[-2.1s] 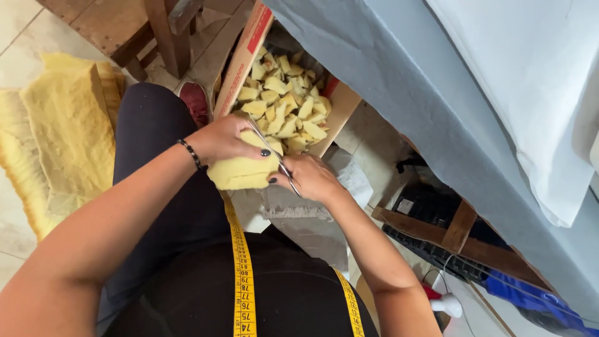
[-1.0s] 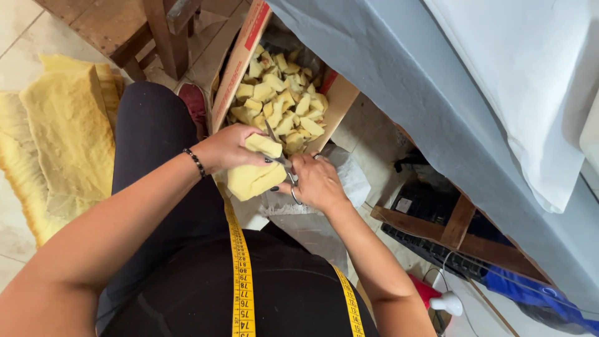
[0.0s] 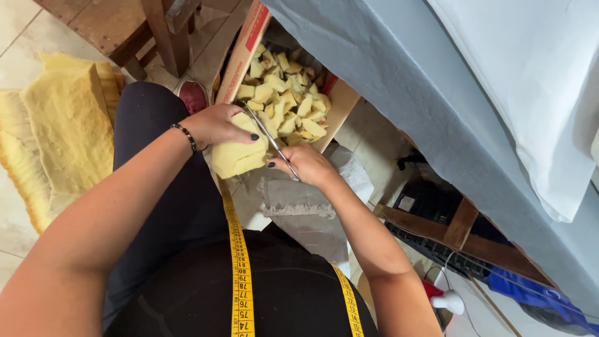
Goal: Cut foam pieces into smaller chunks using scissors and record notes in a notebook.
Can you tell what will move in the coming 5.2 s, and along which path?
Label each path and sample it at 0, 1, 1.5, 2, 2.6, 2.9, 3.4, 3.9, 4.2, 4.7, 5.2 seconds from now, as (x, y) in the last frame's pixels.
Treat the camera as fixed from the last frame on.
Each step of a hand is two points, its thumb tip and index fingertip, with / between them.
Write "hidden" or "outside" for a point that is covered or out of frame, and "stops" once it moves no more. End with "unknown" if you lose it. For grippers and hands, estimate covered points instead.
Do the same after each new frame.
yellow foam block: (240, 150) (245, 159) (244, 157) (245, 158) (243, 144) (225, 138) (267, 151) (265, 151) (259, 151) (227, 131) (235, 132)
metal scissors: (275, 146) (281, 170) (277, 165) (275, 157) (274, 149) (302, 147) (313, 148) (308, 139) (337, 159) (586, 47) (582, 32)
left hand: (249, 138)/(244, 119) (256, 149)/(255, 128) (251, 144)/(248, 126) (254, 145)/(251, 127) (247, 132)/(240, 116) (239, 131)/(224, 104) (281, 146)/(269, 122) (282, 140)/(272, 115) (271, 134)/(253, 110) (215, 103)/(231, 100) (224, 106)/(242, 105)
right hand: (265, 163)/(282, 170) (274, 189)/(288, 186) (266, 180)/(281, 179) (265, 176)/(281, 179) (263, 166)/(278, 180) (295, 166)/(292, 183) (292, 155)/(294, 142) (300, 148)/(299, 146) (316, 177)/(322, 181) (539, 88)/(564, 86) outside

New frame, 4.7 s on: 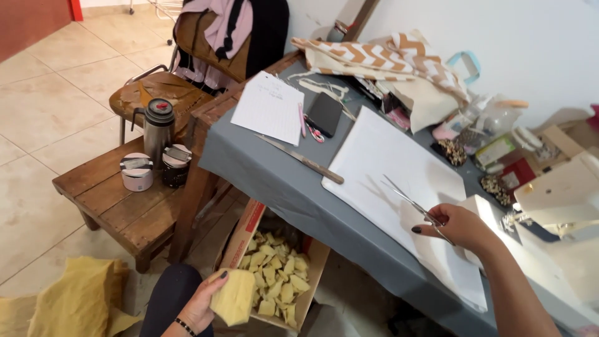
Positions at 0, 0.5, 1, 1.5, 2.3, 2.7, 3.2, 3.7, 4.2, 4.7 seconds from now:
metal scissors: (418, 208) (415, 204) (412, 201) stops
lilac pen: (302, 120) (302, 120) (301, 79) (291, 80) (292, 86) (292, 85) (292, 84) (292, 85) (302, 90) (299, 91)
right hand: (414, 228)/(428, 226) (317, 135)/(326, 137) (301, 97)/(310, 102) (271, 81)/(267, 89) (272, 90)/(268, 94) (274, 91)/(269, 94) (272, 92)/(271, 97) (274, 91)/(271, 97) (284, 95)/(279, 96) (279, 93)/(277, 98)

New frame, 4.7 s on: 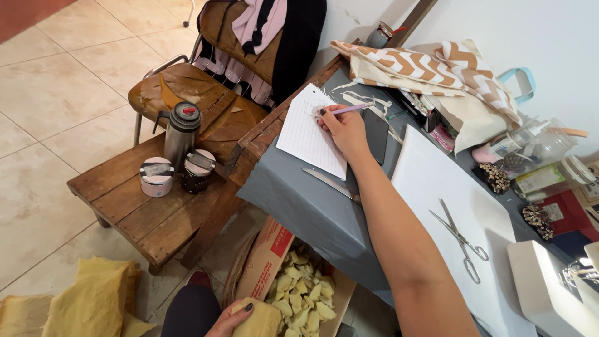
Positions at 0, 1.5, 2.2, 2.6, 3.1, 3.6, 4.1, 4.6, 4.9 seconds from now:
yellow foam block: (256, 318) (255, 318) (251, 326) outside outside outside outside outside outside
metal scissors: (460, 238) (460, 238) (460, 238) (460, 238) (464, 249) (471, 252) outside outside outside
left hand: (250, 301)/(262, 298) (250, 301)/(259, 297) (248, 300)/(257, 298) (249, 328)/(250, 313) outside outside outside outside/(308, 332) outside/(303, 326)
right hand: (323, 112)/(321, 117) (331, 117)/(327, 121) (341, 97)/(363, 125) (462, 230)/(458, 220) (489, 271)/(476, 260) (476, 277)/(490, 266) outside outside outside

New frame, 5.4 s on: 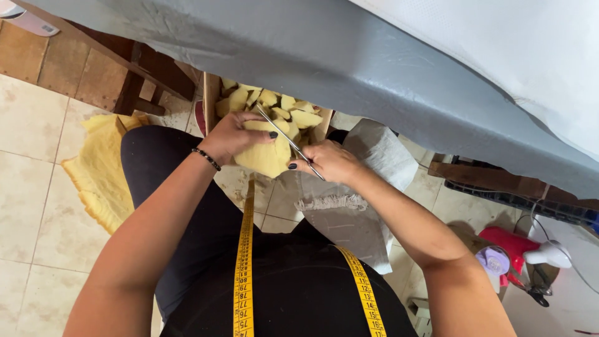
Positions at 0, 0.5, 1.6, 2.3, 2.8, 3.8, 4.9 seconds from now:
yellow foam block: (266, 150) (259, 152) (265, 144) (270, 161) (257, 148) (246, 140) (246, 142)
metal scissors: (293, 145) (303, 159) (296, 140) (310, 135) (287, 163) (293, 158) (290, 148)
left hand: (279, 143)/(274, 126) (268, 148)/(263, 123) (273, 140)/(266, 122) (270, 190)/(268, 131) (262, 163)/(252, 127) (245, 166)/(230, 114) (247, 167)/(236, 121)
right hand: (293, 169)/(310, 169) (301, 187)/(318, 169) (298, 163)/(314, 158) (292, 161)/(291, 155) (281, 191)/(291, 184) (288, 186)/(303, 181) (290, 173)/(302, 172)

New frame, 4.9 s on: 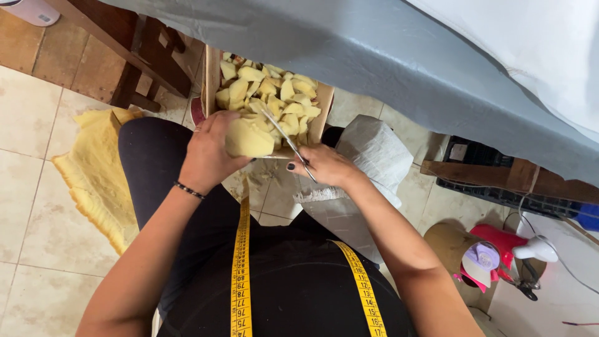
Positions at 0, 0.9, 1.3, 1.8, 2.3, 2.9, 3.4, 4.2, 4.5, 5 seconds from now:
yellow foam block: (248, 137) (254, 136) (247, 136) (251, 138) (256, 142) (252, 128) (251, 130) (276, 161) (275, 170) (285, 160)
metal scissors: (290, 143) (284, 147) (294, 148) (282, 157) (283, 156) (280, 145) (277, 144) (308, 170) (304, 179) (305, 163)
left hand: (248, 161)/(239, 115) (250, 158)/(248, 110) (246, 159)/(242, 111) (253, 153)/(257, 134) (258, 156)/(263, 138) (253, 144)/(258, 121) (250, 145)/(258, 123) (291, 172)/(282, 136) (289, 166)/(283, 147) (296, 153)/(290, 138)
right hand: (291, 168)/(302, 167) (283, 167)/(300, 171) (293, 171)/(299, 172) (281, 180)/(296, 178) (278, 175)/(290, 173) (275, 165)/(291, 175) (275, 166)/(285, 172) (302, 195)/(318, 185) (298, 203)/(315, 189) (304, 184)/(315, 188)

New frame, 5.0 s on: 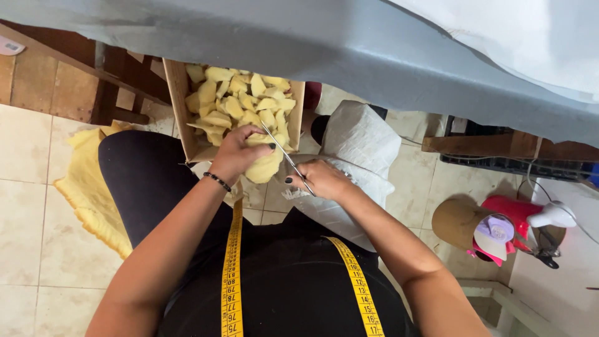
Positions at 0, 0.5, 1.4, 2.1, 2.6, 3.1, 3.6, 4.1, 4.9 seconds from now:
yellow foam block: (263, 158) (264, 153) (329, 125) (317, 125) (280, 133) (216, 145) (223, 144) (232, 145) (223, 142)
metal scissors: (287, 158) (287, 151) (364, 136) (350, 132) (330, 120) (283, 163) (270, 145) (265, 144) (265, 137)
left hand: (273, 150)/(266, 135) (277, 144)/(267, 130) (285, 138)/(290, 124) (262, 129)/(267, 103) (259, 142)/(239, 89) (225, 150)/(213, 121) (229, 145)/(220, 120) (240, 143)/(231, 125) (232, 138)/(220, 116)
right hand: (288, 180)/(301, 182) (287, 169)/(301, 178) (345, 130)/(342, 132) (332, 130)/(332, 126) (299, 134)/(302, 128) (280, 184)/(285, 166) (261, 165)/(280, 157) (257, 162)/(279, 156) (265, 161)/(277, 166)

